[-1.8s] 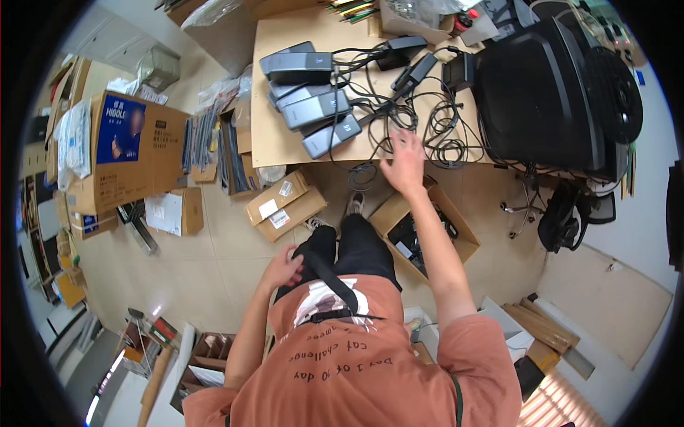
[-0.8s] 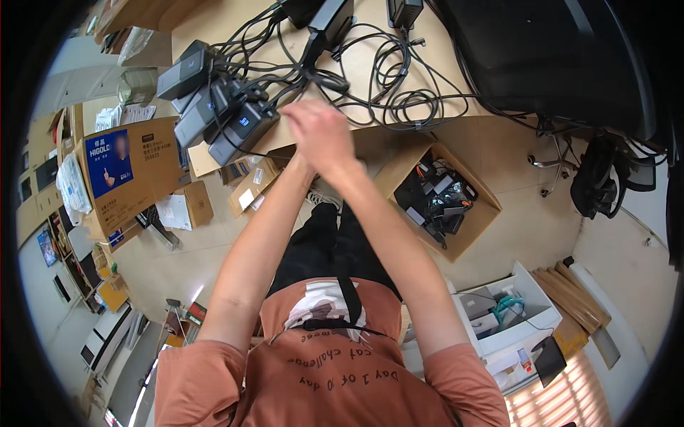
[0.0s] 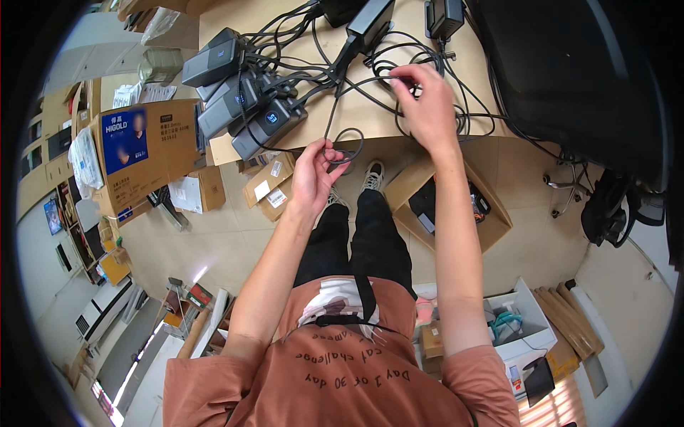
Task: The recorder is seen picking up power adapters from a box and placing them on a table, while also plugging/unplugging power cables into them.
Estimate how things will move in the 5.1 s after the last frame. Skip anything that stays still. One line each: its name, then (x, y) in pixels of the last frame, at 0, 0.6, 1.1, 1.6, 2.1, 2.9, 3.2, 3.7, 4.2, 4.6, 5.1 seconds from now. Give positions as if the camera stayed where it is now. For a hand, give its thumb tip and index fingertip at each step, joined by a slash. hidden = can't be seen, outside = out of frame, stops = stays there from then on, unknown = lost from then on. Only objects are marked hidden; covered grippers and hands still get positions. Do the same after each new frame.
gray power bank with display and strap: hidden hidden hidden hidden hidden hidden hidden (434, 166) (435, 164) (457, 196) (459, 294)
black coiled charging cable: (344, 146) (334, 158) (335, 167) (322, 166) (330, 160) (308, 172) (312, 169) (272, 158) (227, 149) (281, 145) (307, 226)
black bundled cable: (425, 64) (425, 64) (425, 64) (425, 64) (388, 87) (400, 75) (455, 62) (416, 63) stops
left hand: (320, 142)/(328, 145) (325, 150)/(335, 149) (293, 149)/(311, 148) (280, 150)/(287, 140) (301, 166)/(296, 145) (210, 233)/(221, 222) (221, 265)/(224, 252) (312, 232)/(314, 222) (287, 221)/(279, 214) (295, 236)/(295, 235) (336, 292)/(340, 285)
right hand: (395, 82)/(395, 76) (339, 169)/(336, 147) (350, 104)/(345, 106) (367, 92)/(384, 91) (354, 101)/(350, 103) (400, 101)/(419, 90) (456, 72)/(466, 68) (422, 230)/(423, 227) (422, 160)/(430, 168) (445, 197)/(450, 196) (478, 275)/(460, 250)

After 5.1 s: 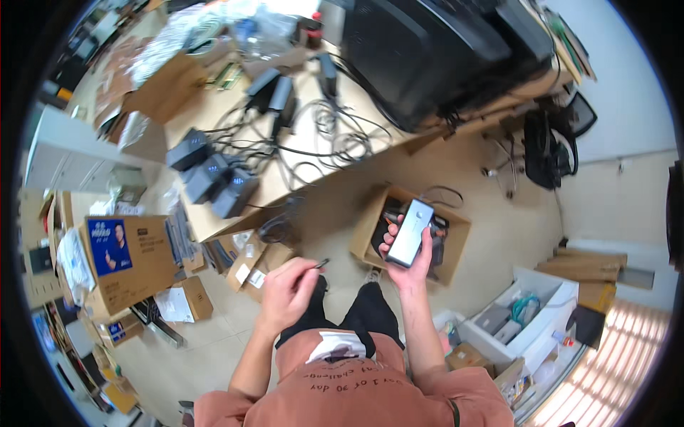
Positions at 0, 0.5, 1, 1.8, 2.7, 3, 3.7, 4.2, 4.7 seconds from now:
gray power bank with display and strap: (409, 233) (247, 244) (225, 164) (239, 167) (219, 190) (217, 169) (183, 180) (186, 186) (191, 188)
black coiled charging cable: (278, 227) (215, 220) (207, 202) (196, 174) (196, 180) (190, 186) (165, 196) (147, 196) (160, 195)
left hand: (314, 272)/(317, 269) (204, 232)/(210, 223) (203, 180)/(203, 173) (186, 183)/(192, 171) (195, 234)/(194, 225) (175, 217)/(171, 204) (153, 208)/(164, 214) (173, 192)/(166, 178) (184, 201)/(176, 187)
right hand: (429, 231)/(403, 220) (306, 234)/(269, 208) (303, 180)/(251, 173) (291, 184)/(252, 167) (290, 220)/(253, 216) (287, 180)/(254, 187) (237, 192)/(224, 176) (238, 191)/(225, 185) (240, 192)/(227, 187)

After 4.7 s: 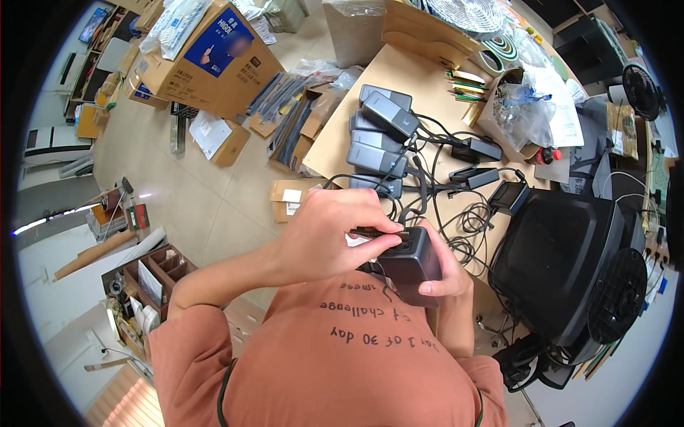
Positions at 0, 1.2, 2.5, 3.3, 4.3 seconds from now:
gray power bank with display and strap: (410, 267) (401, 265) (366, 247) (78, 194) (338, 190)
black coiled charging cable: (369, 197) (368, 208) (361, 214) (341, 226) (383, 222)
left hand: (386, 241)/(395, 228) (378, 247)/(382, 238) (342, 263)/(347, 228) (80, 224)/(88, 189) (301, 190)/(306, 186)
right hand: (421, 289)/(405, 238) (414, 289)/(392, 230) (349, 259)/(341, 250) (381, 199)/(380, 193) (408, 193)/(411, 189)

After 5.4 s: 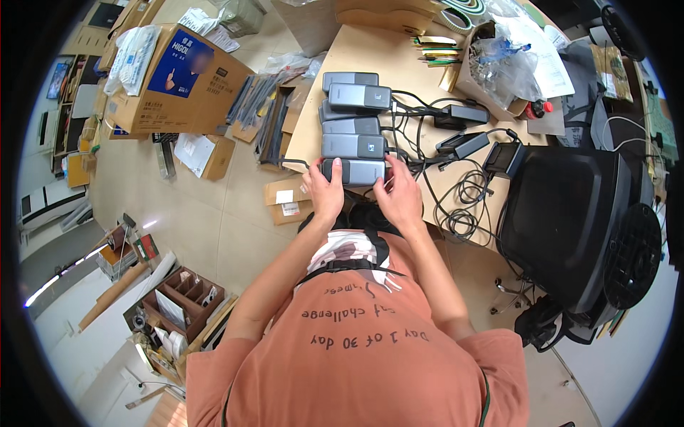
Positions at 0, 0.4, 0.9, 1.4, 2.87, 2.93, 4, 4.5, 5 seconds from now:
black looped cable: (462, 223) (462, 223) (462, 223) (462, 223) (443, 250) (441, 251) hidden hidden hidden
left hand: (337, 161)/(319, 160) (342, 158)/(316, 148) (342, 189)/(329, 175) (341, 188)/(329, 173) (331, 252)/(337, 251) (367, 251)/(375, 255) unknown
right hand: (381, 179)/(388, 160) (380, 173)/(389, 156) (380, 185)/(387, 179) (377, 185)/(382, 178) (432, 275)/(435, 270) (429, 279)/(431, 273) (382, 279)/(385, 280) (385, 277)/(387, 275) (399, 293)/(400, 287)

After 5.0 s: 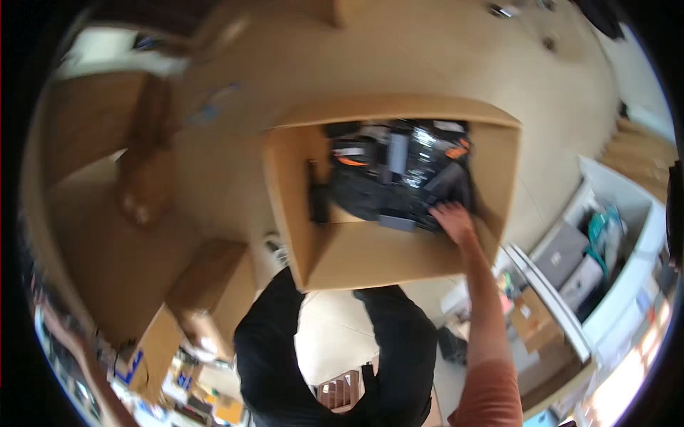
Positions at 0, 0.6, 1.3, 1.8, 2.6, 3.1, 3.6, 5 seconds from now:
gray power bank with strap: (449, 197) (427, 282) (156, 402) (106, 395) hidden hidden hidden hidden
left hand: (56, 301)/(48, 282) (71, 290)/(48, 288) (144, 426)/(141, 407) (99, 412)/(92, 392) unknown
right hand: (442, 219)/(435, 212) (421, 315)/(456, 291) outside unknown

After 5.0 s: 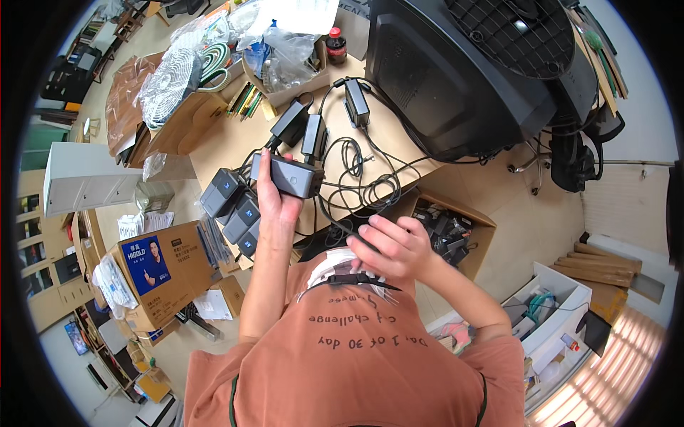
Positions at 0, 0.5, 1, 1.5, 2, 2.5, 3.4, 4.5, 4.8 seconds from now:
gray power bank with strap: (287, 176) (322, 183) (326, 172) (318, 168) (338, 198) (387, 222) (392, 149) (403, 151) (403, 151)
left hand: (265, 152)/(277, 157) (289, 158)/(310, 160) (306, 159)/(322, 161) (277, 153)/(301, 149) (333, 220)/(312, 193) (390, 254)/(382, 229) (376, 193)/(376, 186) (344, 117)/(350, 104) (348, 108)/(372, 93)
right hand: (360, 250)/(355, 238) (462, 177)/(449, 168) (476, 169)/(461, 162) (476, 182)/(460, 178) (441, 159)/(425, 150) (412, 199)/(400, 197) (394, 121)/(390, 125) (371, 128)/(376, 127) (365, 136)/(367, 133)

